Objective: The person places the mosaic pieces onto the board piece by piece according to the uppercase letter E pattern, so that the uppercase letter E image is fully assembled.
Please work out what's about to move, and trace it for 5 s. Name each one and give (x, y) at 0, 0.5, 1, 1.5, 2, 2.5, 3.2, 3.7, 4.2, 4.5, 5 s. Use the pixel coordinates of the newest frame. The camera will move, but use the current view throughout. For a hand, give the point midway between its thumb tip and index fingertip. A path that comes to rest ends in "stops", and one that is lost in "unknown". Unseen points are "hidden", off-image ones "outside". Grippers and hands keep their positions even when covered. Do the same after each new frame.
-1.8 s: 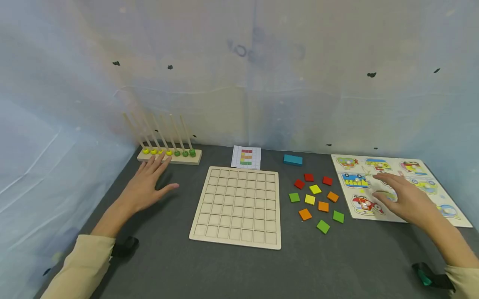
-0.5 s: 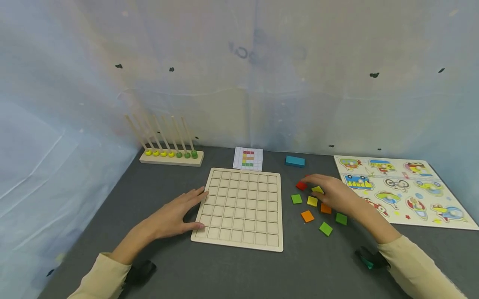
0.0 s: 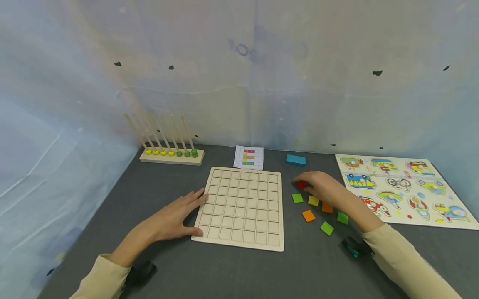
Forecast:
red square tile: (302, 184) (302, 185) (297, 182) (280, 179) (267, 177) (253, 181) (235, 181) stops
right hand: (296, 187) (295, 186) (291, 180) (274, 177) (263, 173) (247, 177) (229, 178) (229, 180) (249, 177) (272, 177) (309, 177)

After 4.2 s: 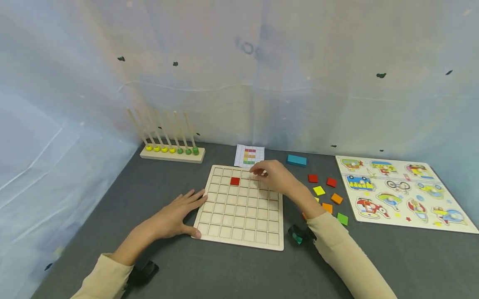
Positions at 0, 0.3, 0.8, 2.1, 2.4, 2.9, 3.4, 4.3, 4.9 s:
red square tile: (313, 178) (313, 178) (313, 178) (307, 179) (301, 180) (283, 176) (263, 178) (244, 182) (244, 182)
right hand: (250, 176) (273, 177) (310, 178) (301, 177) (296, 175) (278, 172) (256, 175) (238, 179) (246, 175)

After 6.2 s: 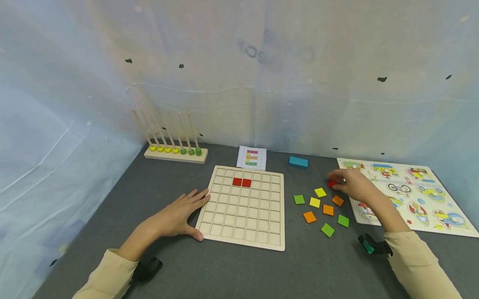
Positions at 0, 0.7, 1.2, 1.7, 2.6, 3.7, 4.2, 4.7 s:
red square tile: (332, 184) (331, 187) (320, 182) (304, 181) (274, 182) (256, 184) stops
right hand: (327, 183) (327, 183) (316, 178) (299, 177) (267, 178) (249, 182) (272, 180) (313, 185)

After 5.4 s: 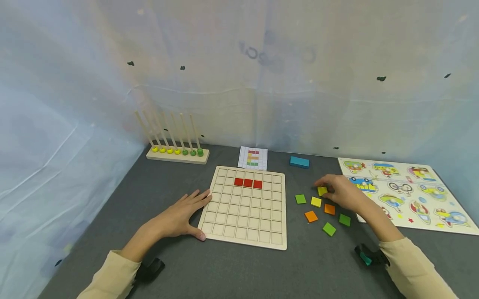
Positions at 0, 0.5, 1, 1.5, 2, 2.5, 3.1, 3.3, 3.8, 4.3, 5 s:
yellow square tile: (323, 191) (315, 188) (289, 187) (272, 186) (250, 187) (238, 189) stops
right hand: (316, 192) (309, 185) (285, 183) (265, 183) (243, 183) (231, 183) (230, 185) (232, 185) (256, 192) (290, 205) (302, 218)

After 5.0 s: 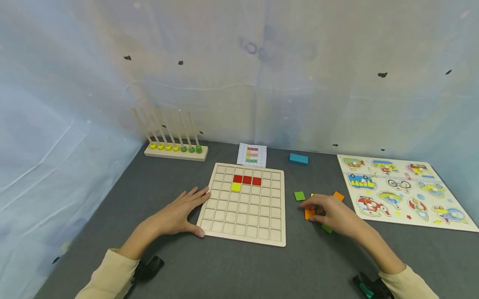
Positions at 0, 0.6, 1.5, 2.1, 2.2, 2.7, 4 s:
orange square tile: (309, 214) (301, 215) (264, 199) (241, 195) (238, 194) (234, 196) (234, 196)
right hand: (302, 215) (293, 212) (258, 195) (233, 191) (231, 190) (226, 190) (281, 189)

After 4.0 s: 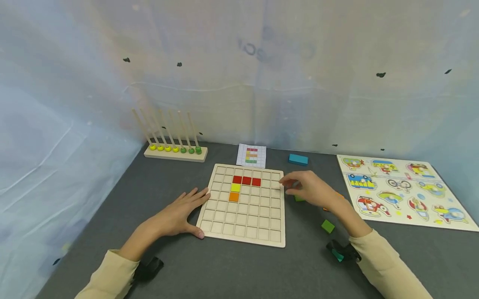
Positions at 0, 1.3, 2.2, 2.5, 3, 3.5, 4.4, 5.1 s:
orange square tile: hidden (337, 196) (310, 188) (295, 188) (271, 193) (249, 197) (243, 199) (244, 198)
right hand: (280, 189) (331, 196) (305, 183) (290, 184) (264, 190) (241, 193) (240, 198) (306, 194)

